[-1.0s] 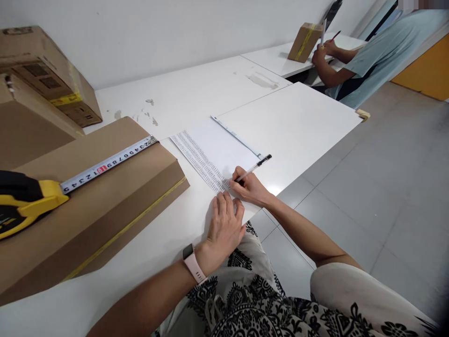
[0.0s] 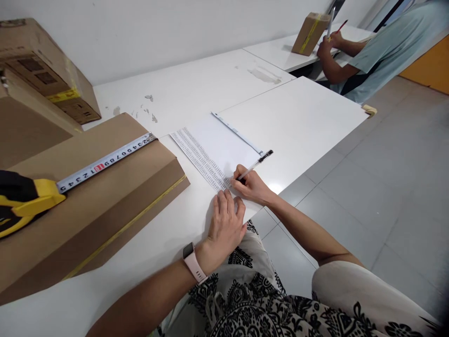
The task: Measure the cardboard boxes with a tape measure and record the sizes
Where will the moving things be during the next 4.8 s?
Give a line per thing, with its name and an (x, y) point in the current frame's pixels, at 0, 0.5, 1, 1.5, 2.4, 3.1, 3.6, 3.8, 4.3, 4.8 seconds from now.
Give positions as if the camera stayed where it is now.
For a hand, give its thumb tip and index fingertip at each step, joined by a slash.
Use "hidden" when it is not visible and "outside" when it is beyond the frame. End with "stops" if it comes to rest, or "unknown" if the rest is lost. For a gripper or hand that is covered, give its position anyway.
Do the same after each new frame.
black and clear pen: (252, 168) (254, 167) (254, 165) (254, 165) (255, 164) (255, 163) (255, 163) (255, 163) (255, 163) (251, 184)
right hand: (231, 181)/(239, 183) (231, 180)/(238, 182) (232, 180)/(239, 181) (232, 179)/(240, 180) (233, 178)/(239, 180) (233, 178)/(239, 179) (234, 178)/(240, 179) (234, 178)/(240, 178) (235, 178)/(240, 178) (238, 163)/(231, 159)

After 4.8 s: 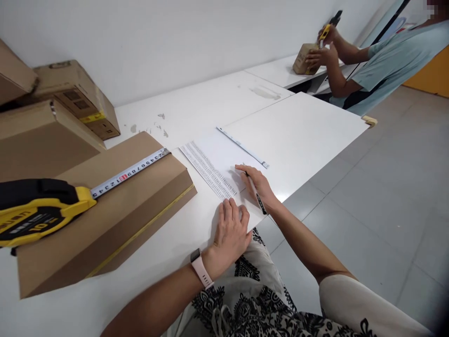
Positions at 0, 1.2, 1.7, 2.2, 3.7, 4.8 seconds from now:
yellow and black tape measure: (39, 211) (39, 211) (39, 211) (39, 211) (62, 233) outside
black and clear pen: (255, 193) (217, 176) stops
white record sheets with blue binding: (224, 168) (244, 193) stops
left hand: (250, 229)/(242, 205) outside/(71, 333) (85, 333)/(85, 320) (88, 334)/(87, 325) (5, 271)/(3, 246) outside
right hand: (242, 173)/(235, 169) (216, 230)/(209, 214) (180, 306)/(168, 275) (188, 291)/(174, 265) (165, 193)/(164, 165) (153, 185)/(150, 175)

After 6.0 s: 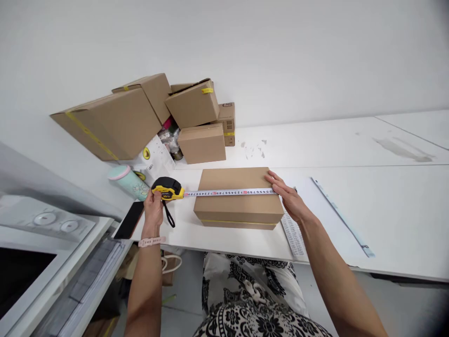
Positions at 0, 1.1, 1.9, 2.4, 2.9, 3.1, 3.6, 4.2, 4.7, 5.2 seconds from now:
yellow and black tape measure: (167, 189) (168, 189) (199, 261) (247, 289) (277, 305) (272, 316) (272, 320) (228, 282) (187, 230) (212, 252)
cardboard box with yellow tape stripe: (237, 198) (237, 198) (237, 198) (237, 198) (237, 198) (237, 198) (237, 198) (237, 198) (236, 193) (238, 181)
left hand: (157, 189)/(160, 187) (159, 188)/(161, 186) (166, 255)/(189, 241) (230, 331)/(250, 242) outside/(282, 265) outside/(281, 268) outside/(282, 272) (236, 335)/(232, 242) (182, 236)/(190, 212) (200, 260)/(225, 219)
right hand: (273, 184)/(265, 177) (272, 184)/(264, 177) (286, 138)/(280, 139) (257, 156)/(256, 158) (253, 165)/(259, 170) (253, 165)/(259, 170) (254, 165)/(259, 170) (281, 159)/(271, 163) (288, 204)/(277, 198) (281, 167)/(279, 161)

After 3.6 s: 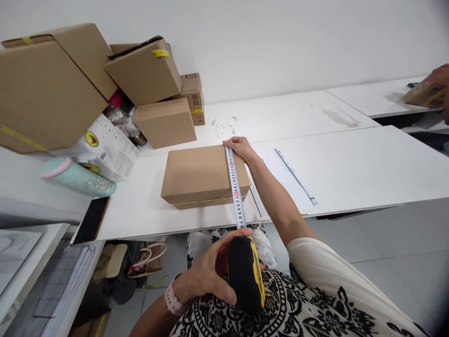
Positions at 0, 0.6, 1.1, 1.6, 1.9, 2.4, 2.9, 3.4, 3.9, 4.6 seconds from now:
yellow and black tape measure: (246, 272) (203, 255) (159, 218) (184, 231) (213, 242) (208, 253) (209, 254) (209, 255) (219, 235) (163, 184)
cardboard box with yellow tape stripe: (203, 175) (203, 175) (205, 172) (207, 159) stops
left hand: (227, 309)/(248, 233) (206, 298)/(200, 218) (148, 225)/(158, 199) (158, 244)/(190, 198) (196, 256)/(224, 212) (193, 262)/(222, 218) (193, 266)/(222, 220) (199, 273)/(213, 211) (222, 265)/(204, 198) (159, 194)/(153, 162)
right hand: (222, 142)/(228, 147) (246, 133)/(238, 139) (252, 174)/(245, 171) (245, 140)/(244, 135) (239, 120)/(233, 122) (227, 125)/(224, 132) (225, 129)/(228, 137) (226, 127)/(230, 132) (228, 199)/(221, 196) (241, 184)/(245, 165)

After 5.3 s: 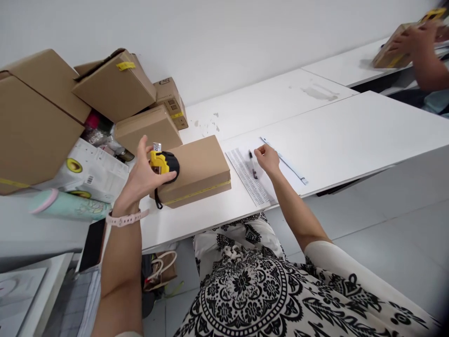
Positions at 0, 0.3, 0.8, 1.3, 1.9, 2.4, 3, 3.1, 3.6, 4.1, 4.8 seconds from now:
yellow and black tape measure: (163, 165) (176, 162) (173, 168) stops
black and clear pen: (253, 164) (252, 163) (272, 122) (262, 142) (263, 140) stops
white record sheets with blue binding: (265, 175) (265, 175) (267, 168) (277, 186) stops
left hand: (177, 172)/(145, 136) (186, 167)/(176, 145) (276, 180)/(267, 161) (270, 168)/(264, 163) (267, 173)/(257, 160) stops
right hand: (256, 151)/(256, 153) (249, 161)/(256, 157) (264, 127)/(261, 124) (246, 139)/(248, 144) (248, 147)/(250, 149) (252, 148)/(257, 149) stops

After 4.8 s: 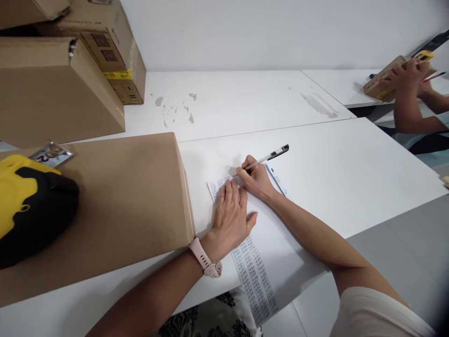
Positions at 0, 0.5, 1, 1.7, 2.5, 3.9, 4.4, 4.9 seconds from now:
yellow and black tape measure: (33, 207) (33, 207) (33, 207) (33, 207) (33, 207) (33, 207) (33, 207) (12, 196)
black and clear pen: (265, 159) (266, 158) (266, 158) (265, 158) (268, 157) (269, 186) (303, 211) (303, 211)
left hand: (256, 212)/(242, 186) (256, 211)/(242, 187) (256, 212)/(242, 186) (255, 211)/(242, 187) (255, 212)/(242, 187) (251, 207)/(242, 187) (61, 296)/(15, 293) (13, 256)/outside
right hand: (238, 169)/(245, 172) (239, 169)/(246, 172) (241, 169)/(247, 171) (241, 170)/(246, 172) (242, 169)/(248, 171) (269, 172)/(254, 164) (258, 261)/(252, 235) (250, 259)/(244, 236)

